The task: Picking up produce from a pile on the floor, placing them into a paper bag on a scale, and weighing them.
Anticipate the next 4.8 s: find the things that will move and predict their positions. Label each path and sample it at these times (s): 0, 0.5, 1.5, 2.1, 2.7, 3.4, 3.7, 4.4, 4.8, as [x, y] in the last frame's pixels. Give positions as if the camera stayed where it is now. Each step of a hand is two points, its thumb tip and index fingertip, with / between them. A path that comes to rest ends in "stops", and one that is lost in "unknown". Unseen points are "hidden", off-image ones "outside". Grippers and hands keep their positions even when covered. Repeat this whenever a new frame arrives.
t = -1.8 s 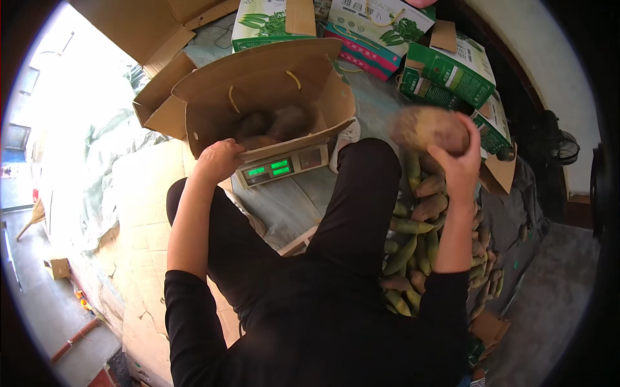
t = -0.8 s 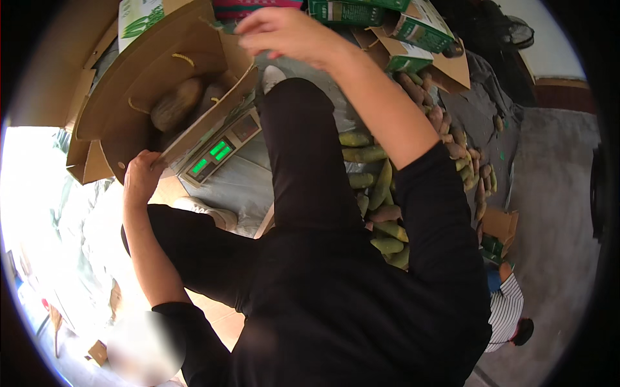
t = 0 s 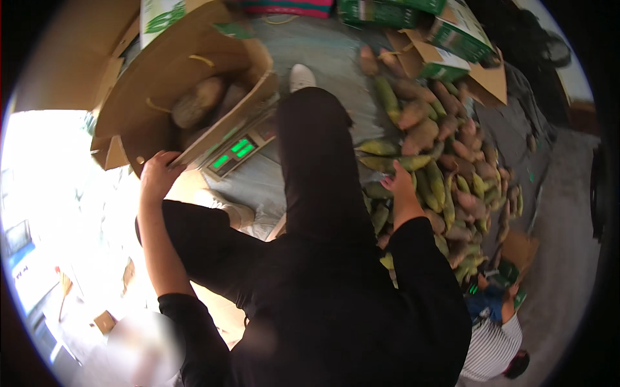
long green radish: [412, 163] [410, 163] [234, 60] [231, 114] stops
tapered green radish: [400, 202] [400, 202] [400, 202] [400, 202] [413, 187] [401, 182] [400, 164] [244, 53] [249, 78]
right hand: [395, 159]/[395, 168] [394, 157]/[391, 167] [286, 79]/[273, 45] [340, 80]/[335, 60] [403, 196]/[411, 196] [392, 200]/[405, 198] [392, 183]/[403, 176] [257, 83]/[245, 36] [244, 66]/[234, 46]

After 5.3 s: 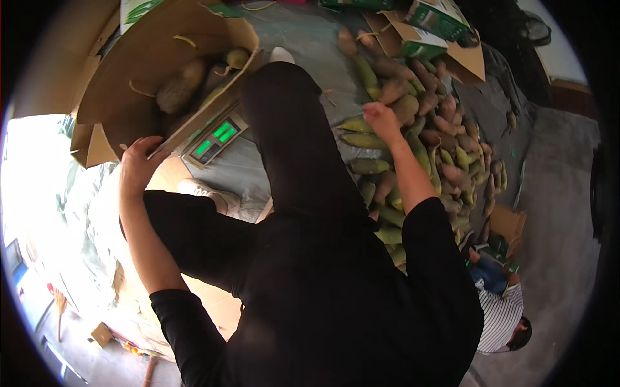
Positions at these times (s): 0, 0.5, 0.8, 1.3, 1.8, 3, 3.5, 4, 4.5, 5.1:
long green radish: [367, 193] [367, 193] [370, 194] [375, 194] [374, 161] [184, 119] stops
left hand: [164, 153]/[159, 139] [130, 132]/[128, 126] [121, 133]/[116, 127] [121, 140]/[110, 133] [131, 139]/[118, 130] [131, 139]/[120, 130] [131, 135]/[119, 126] [128, 139]/[112, 129] [129, 140]/[108, 132] [122, 138]/[116, 137]
right hand: [365, 114]/[365, 108] [362, 182]/[367, 173] [363, 201]/[367, 183] [369, 201]/[368, 192] [374, 158]/[374, 140] [308, 58]/[307, 47] [349, 152]/[348, 152] [339, 143]/[336, 144] [295, 18]/[292, 9] [247, 34]/[252, 25]

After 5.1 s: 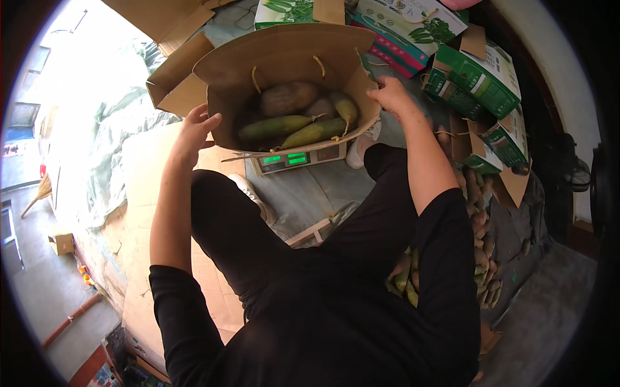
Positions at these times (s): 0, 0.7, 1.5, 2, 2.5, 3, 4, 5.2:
cardboard gift box with yellow rope handles: [289, 92] [283, 94] [291, 91] [254, 92] [157, 182] [199, 287] [206, 294] [206, 294]
left hand: [219, 113]/[209, 105] [216, 117]/[213, 112] [219, 112]/[221, 111] [188, 123]/[191, 121] [132, 222]/[134, 216] [178, 302]/[182, 301] [224, 219]/[212, 211] [217, 272]/[208, 261]
right hand: [367, 93]/[372, 85] [376, 103]/[373, 95] [373, 85]/[373, 85] [340, 73]/[339, 65] [196, 146]/[197, 120] [215, 258]/[208, 240] [360, 118]/[356, 105] [338, 134]/[333, 120]

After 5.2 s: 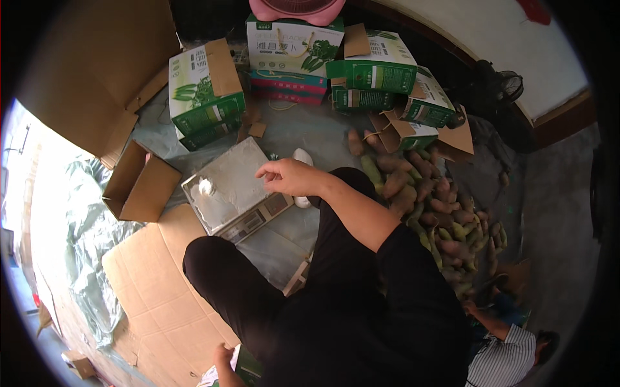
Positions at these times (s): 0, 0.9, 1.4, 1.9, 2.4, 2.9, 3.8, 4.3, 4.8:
cardboard gift box with yellow rope handles: [376, 60] [376, 61] [381, 60] [399, 71] [330, 102] [202, 185] [210, 177] [223, 183] [214, 182]
left hand: [234, 349]/[222, 342] [187, 231]/[183, 224] [185, 232]/[182, 226] [185, 233]/[182, 228] [186, 237]/[174, 218] [188, 240]/[173, 217] [194, 220]/[192, 216] [212, 212]/[206, 209] [205, 214]/[198, 206]
right hand: [268, 187]/[261, 177] [351, 95]/[358, 86] [354, 85]/[359, 81] [434, 84]/[435, 89] [404, 97]/[401, 97] [268, 138]/[267, 150] [368, 185]/[367, 185] [374, 264]/[375, 263] [355, 263]/[358, 252]

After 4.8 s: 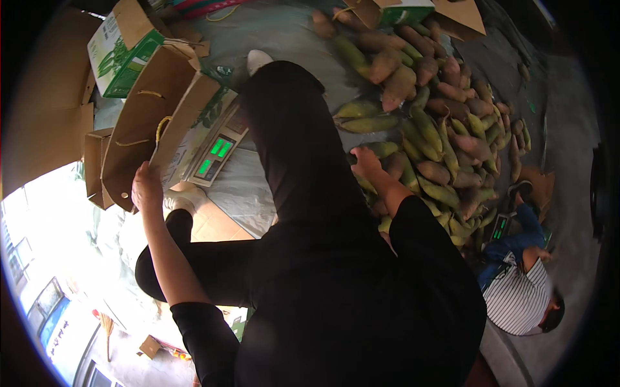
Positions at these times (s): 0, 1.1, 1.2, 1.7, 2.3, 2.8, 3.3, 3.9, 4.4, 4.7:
long green radish: hidden hidden [383, 111] [192, 21] [188, 95] stops
thick green radish: [380, 150] [380, 150] [380, 150] [380, 150] [380, 150] [380, 150] [380, 150] [381, 136] [360, 57] [146, 47]
left hand: [157, 168]/[150, 162] [163, 167]/[161, 163] [160, 169]/[161, 164] [160, 169]/[163, 164] [165, 166]/[163, 166] [165, 165]/[160, 159] [172, 176]/[152, 155] [168, 179]/[152, 165] [161, 171]/[155, 164] [160, 175]/[155, 170]
right hand: [354, 166]/[356, 152] [371, 135]/[374, 120] [371, 111]/[377, 92] [185, 22]/outside [187, 56]/[183, 42] [367, 131]/[366, 126] [364, 152]/[361, 149] [374, 137]/[373, 130] [385, 58]/[401, 35] [177, 28]/outside

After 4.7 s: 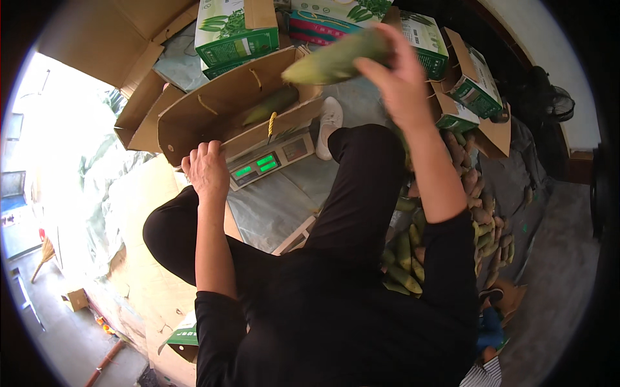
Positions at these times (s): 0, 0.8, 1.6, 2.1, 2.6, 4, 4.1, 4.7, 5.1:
cardboard gift box with yellow rope handles: [239, 106] [239, 106] [239, 106] [236, 106] [242, 107] [228, 109] [229, 109] [226, 105] [237, 107]
thick green radish: [339, 58] [220, 132] [220, 132] [220, 132] [220, 132] hidden hidden hidden hidden
small reddish sweet potato: hidden hidden hidden [385, 236] [419, 164] hidden hidden hidden hidden
left hand: [221, 153]/[218, 146] [217, 150]/[214, 144] [203, 146]/[202, 140] [182, 142]/[154, 131] [182, 153]/[158, 141] [179, 139]/[161, 129] [179, 139]/[162, 129] [169, 148]/[159, 133] [178, 152]/[161, 134]
right hand: [361, 64]/[374, 28] [370, 91]/[371, 74] [365, 237]/[365, 236] [376, 234]/[376, 231] [414, 168]/[425, 154] [385, 251]/[389, 250] [383, 255]/[387, 254] [372, 270]/[375, 272] [366, 268]/[372, 263]

